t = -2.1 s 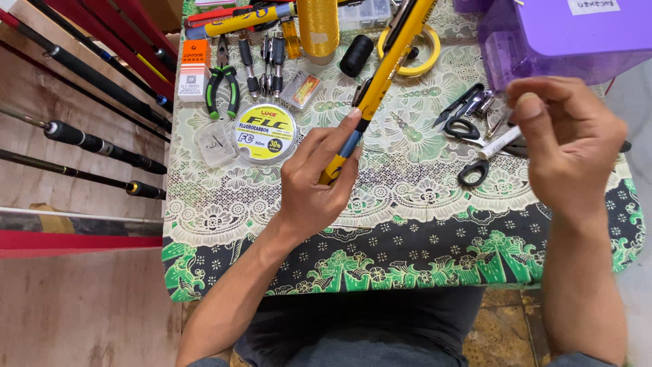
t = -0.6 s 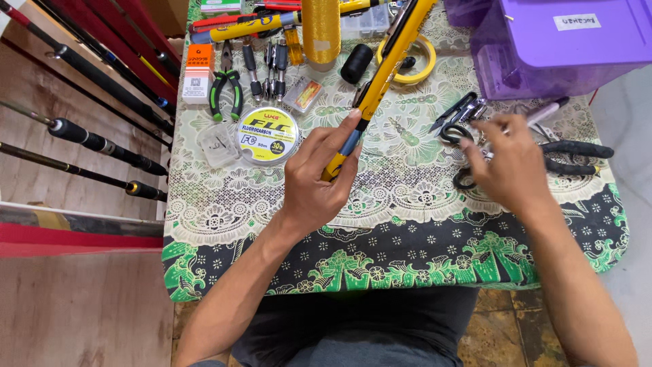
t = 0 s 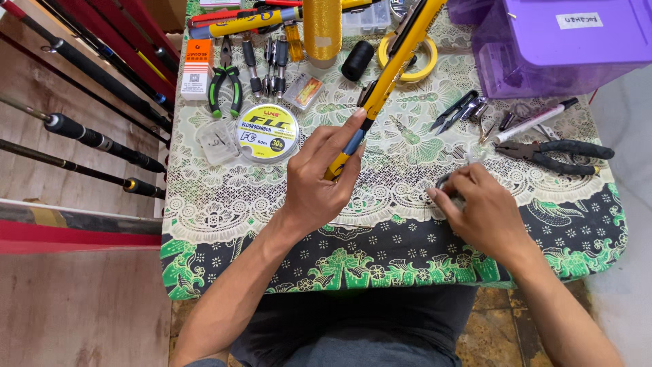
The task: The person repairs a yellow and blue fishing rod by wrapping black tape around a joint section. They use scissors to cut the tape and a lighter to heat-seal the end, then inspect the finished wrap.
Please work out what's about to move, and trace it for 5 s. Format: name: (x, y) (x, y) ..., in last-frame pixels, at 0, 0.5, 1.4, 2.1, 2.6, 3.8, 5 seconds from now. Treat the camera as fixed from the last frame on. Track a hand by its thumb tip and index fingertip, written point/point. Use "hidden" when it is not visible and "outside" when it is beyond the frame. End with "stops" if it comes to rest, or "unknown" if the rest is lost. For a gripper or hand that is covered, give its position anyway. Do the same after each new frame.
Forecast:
yellow and blue fishing rod: (380, 90) (374, 90) (383, 96) (387, 97) (393, 105) (405, 114) (410, 114)
black-handled scissors: (453, 187) (470, 186) (400, 190) (406, 175) (444, 171) (445, 164) (445, 164)
left hand: (358, 145)/(363, 111) (352, 144)/(353, 113) (346, 140)/(361, 116) (354, 145)/(363, 119) (370, 162)/(368, 121) (370, 163)/(378, 132) (361, 159)/(384, 137)
right hand: (433, 194)/(447, 193) (468, 206)/(486, 178) (418, 206)/(380, 189) (422, 186)/(386, 172) (450, 187)/(454, 152) (395, 141)/(423, 131) (398, 145)/(396, 127)

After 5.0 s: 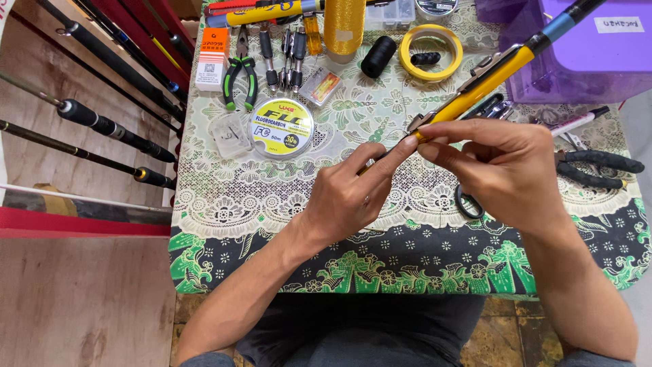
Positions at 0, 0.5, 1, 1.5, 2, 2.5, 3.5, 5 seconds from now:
yellow and blue fishing rod: (440, 118) (442, 118) (430, 114) (421, 106) (428, 111) (374, 79) (366, 81) (393, 98)
white marker with black cap: (570, 124) (570, 124) (570, 124) (570, 124) (570, 124) (570, 124) (570, 124) (556, 125)
left hand: (382, 162)/(410, 141) (381, 161)/(409, 141) (384, 162)/(401, 134) (387, 161)/(392, 127) (389, 162)/(396, 131) (363, 134)/(354, 97) (360, 133)/(344, 120) (381, 145)/(365, 130)
right hand: (424, 151)/(424, 132) (426, 153)/(425, 140) (436, 154)/(440, 140) (424, 162)/(391, 151) (435, 194)/(407, 188) (384, 157)/(384, 150) (459, 102)/(464, 98) (563, 139)/(565, 140)

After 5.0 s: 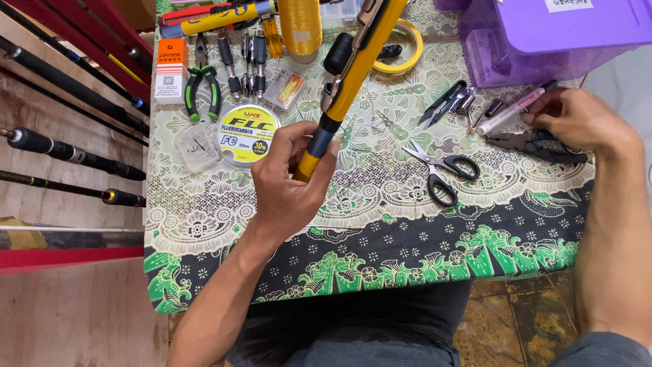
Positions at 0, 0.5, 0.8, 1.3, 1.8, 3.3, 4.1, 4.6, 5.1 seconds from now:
yellow and blue fishing rod: (343, 98) (340, 96) (342, 96) (342, 96) (340, 96) (346, 102) (360, 102) (376, 110) (381, 113)
white marker with black cap: (515, 108) (519, 98) (517, 89) (513, 95) (517, 95) (511, 90) stops
slim silver scissors: hidden hidden (535, 114) (541, 110) hidden (575, 119) (397, 146) (406, 158) (414, 169)
left hand: (338, 147)/(320, 133) (336, 147)/(318, 131) (338, 146)/(319, 132) (337, 146)/(320, 132) (337, 146)/(319, 133) (340, 154)/(331, 140) (350, 161)/(354, 144) (360, 168)/(361, 143) (364, 169)/(363, 139)
right hand: (525, 120)/(527, 120) (531, 115)/(531, 124) (545, 113)/(533, 110) (539, 109)/(533, 111) (550, 105)/(542, 106) (628, 59)/(597, 86) (380, 130)/(380, 124) (389, 135)/(385, 138) (399, 135)/(388, 143)

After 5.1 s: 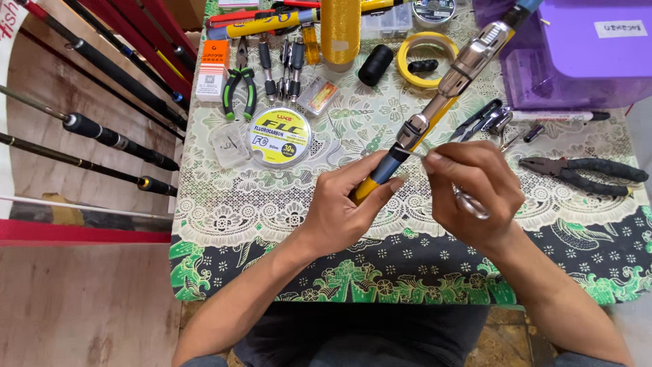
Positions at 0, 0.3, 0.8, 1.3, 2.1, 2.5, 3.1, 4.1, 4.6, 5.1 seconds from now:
slim silver scissors: (456, 190) (453, 187) (446, 194) (450, 193) (454, 191) (452, 188) (450, 187) (457, 188) (475, 184) (444, 190)
left hand: (395, 181)/(397, 153) (395, 182)/(394, 150) (395, 178)/(396, 147) (395, 176)/(395, 143) (401, 176)/(395, 140) (400, 173)/(392, 139) (395, 169)/(386, 135) (395, 181)/(398, 155) (392, 174)/(390, 145) (388, 165)/(385, 142)
right hand: (434, 152)/(423, 159) (428, 150)/(423, 156) (430, 151)/(422, 156) (434, 152)/(422, 160) (438, 147)/(429, 157) (434, 150)/(426, 161) (431, 146)/(428, 154) (431, 149)/(432, 156) (448, 151)/(454, 156) (417, 154)/(424, 153)

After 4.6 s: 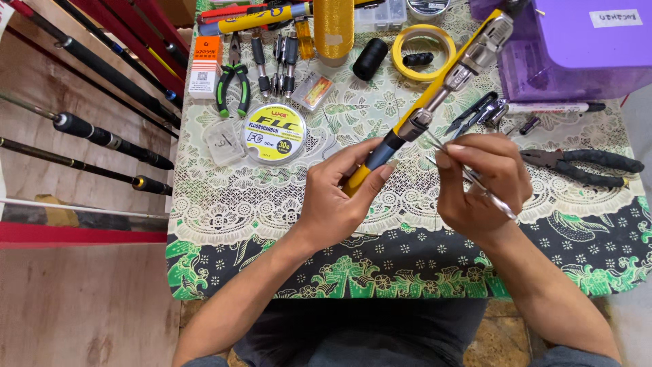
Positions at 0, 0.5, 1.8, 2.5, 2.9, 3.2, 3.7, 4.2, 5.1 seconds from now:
slim silver scissors: (471, 176) (440, 183) (449, 178) (448, 182) (464, 173) (461, 173) (453, 183) (464, 172) (460, 177)
left hand: (388, 168)/(385, 139) (383, 159)/(380, 136) (386, 175)/(388, 154) (388, 168)/(388, 147) (390, 170)/(389, 144) (393, 179)/(393, 152) (393, 168)/(387, 141) (390, 169)/(383, 142) (386, 166)/(380, 138)
right hand: (444, 144)/(450, 149) (413, 147)/(419, 147) (422, 147)/(425, 150) (420, 145)/(414, 150) (429, 143)/(434, 146) (424, 147)/(428, 148) (423, 143)/(415, 148) (429, 141)/(430, 145) (428, 143)/(423, 145)

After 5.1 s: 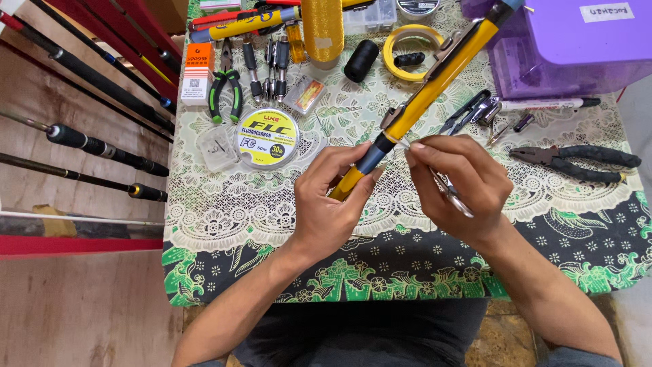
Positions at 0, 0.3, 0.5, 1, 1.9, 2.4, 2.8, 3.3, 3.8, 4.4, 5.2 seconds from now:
yellow and blue fishing rod: (403, 119) (403, 122) (398, 122) (386, 115) (366, 118) (367, 117) (378, 126) (378, 126) (374, 119) (379, 121) (382, 126)
slim silver scissors: (442, 181) (437, 183) (434, 192) (477, 131) (461, 150) stops
metal nail clipper: (497, 134) (497, 134) (497, 134) (497, 134) (497, 134) (497, 134) (490, 138) (490, 124) (445, 118) (360, 164) (351, 173)
left hand: (375, 169)/(368, 142) (375, 168)/(366, 140) (370, 164)/(362, 140) (366, 165)/(354, 133) (357, 164)/(341, 123) (358, 161)/(339, 115) (370, 175)/(345, 133) (346, 150)/(348, 150) (348, 152)/(352, 154) (355, 158)/(361, 157) (356, 160)/(368, 158)
right hand: (416, 146)/(410, 149) (410, 150)/(406, 153) (410, 152)/(400, 155) (452, 138)/(462, 137) (470, 146)/(467, 148) (483, 121)/(503, 124) (485, 131)/(498, 147) (490, 118)/(498, 130) (451, 121)/(458, 126) (392, 172)/(419, 131) (383, 179)/(420, 169)

